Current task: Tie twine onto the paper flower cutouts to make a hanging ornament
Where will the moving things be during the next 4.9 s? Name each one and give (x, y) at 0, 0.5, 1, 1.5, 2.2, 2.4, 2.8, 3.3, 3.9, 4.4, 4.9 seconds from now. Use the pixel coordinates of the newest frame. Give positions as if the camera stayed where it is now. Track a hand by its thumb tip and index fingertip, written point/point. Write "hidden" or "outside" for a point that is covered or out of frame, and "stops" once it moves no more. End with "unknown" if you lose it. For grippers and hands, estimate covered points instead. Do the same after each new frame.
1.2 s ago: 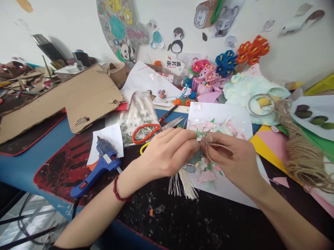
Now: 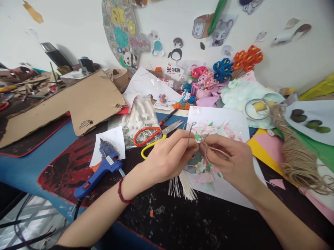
right hand: (201, 148)/(204, 154) (200, 149)/(200, 151) (200, 148)/(199, 149) (201, 147)/(200, 151) (201, 146)/(199, 149) (201, 147)/(200, 148) (201, 149)/(200, 147) (201, 152)/(202, 148) (203, 151)/(204, 148) (204, 151)/(205, 150) (203, 151)/(205, 151)

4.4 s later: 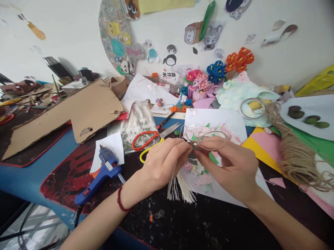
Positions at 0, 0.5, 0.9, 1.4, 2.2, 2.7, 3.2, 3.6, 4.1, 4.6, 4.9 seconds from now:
left hand: (188, 151)/(191, 148) (188, 151)/(192, 149) (191, 154)/(194, 150) (191, 157)/(194, 152) stops

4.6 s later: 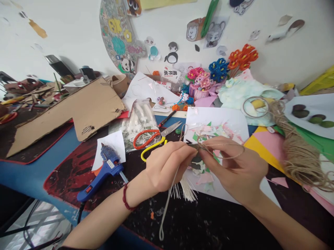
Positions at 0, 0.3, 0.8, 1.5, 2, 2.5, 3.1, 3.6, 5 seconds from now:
length of jute twine: (199, 146) (199, 147) (199, 148) (202, 147) (200, 143) (199, 146) (201, 154) (204, 159) (197, 150)
left hand: (192, 154)/(194, 151) (190, 155)/(193, 152) (190, 156)/(193, 153) (194, 156)/(199, 153) (193, 154)/(199, 150) (191, 156)/(197, 151) (195, 165)/(198, 163) (195, 166)/(200, 164) (192, 159)/(197, 158)
right hand: (202, 153)/(204, 150) (202, 154)/(201, 151) (203, 151)/(201, 155) (204, 153)/(205, 151) (205, 150)/(203, 146) (202, 151)/(200, 149) (217, 166)/(203, 156) (221, 168)/(206, 160) (203, 156)/(200, 155)

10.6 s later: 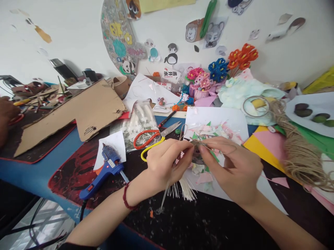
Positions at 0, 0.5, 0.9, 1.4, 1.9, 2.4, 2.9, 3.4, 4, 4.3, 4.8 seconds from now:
right hand: (204, 149)/(200, 148) (202, 150)/(197, 148) (202, 150)/(194, 148) (199, 151)/(192, 150) (201, 148)/(198, 148) (200, 151)/(196, 149) (202, 149)/(198, 149) (200, 151)/(196, 151) (202, 149)/(197, 149) (202, 149)/(197, 148) (200, 152)/(193, 148)

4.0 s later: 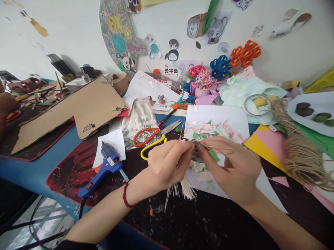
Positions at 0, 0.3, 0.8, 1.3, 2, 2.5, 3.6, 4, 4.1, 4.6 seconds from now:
length of jute twine: (197, 142) (197, 142) (196, 144) (195, 146) (196, 144) (195, 146) (196, 143) (194, 145) (193, 146) (193, 149)
left hand: (192, 148)/(195, 150) (192, 150)/(195, 151) (189, 151)/(195, 152) (190, 151)/(195, 153) (191, 149)/(193, 154) (188, 150)/(191, 154) (192, 145)/(190, 152) (191, 146)/(188, 154) (189, 146)/(187, 156) (190, 148)/(187, 158)
right hand: (203, 148)/(198, 147) (204, 148)/(199, 147) (201, 151)/(195, 147) (202, 153)/(196, 151) (202, 150)/(198, 150) (200, 152)/(195, 151) (200, 151)/(196, 149) (200, 151)/(195, 151) (199, 153)/(193, 152) (198, 157)/(192, 157)

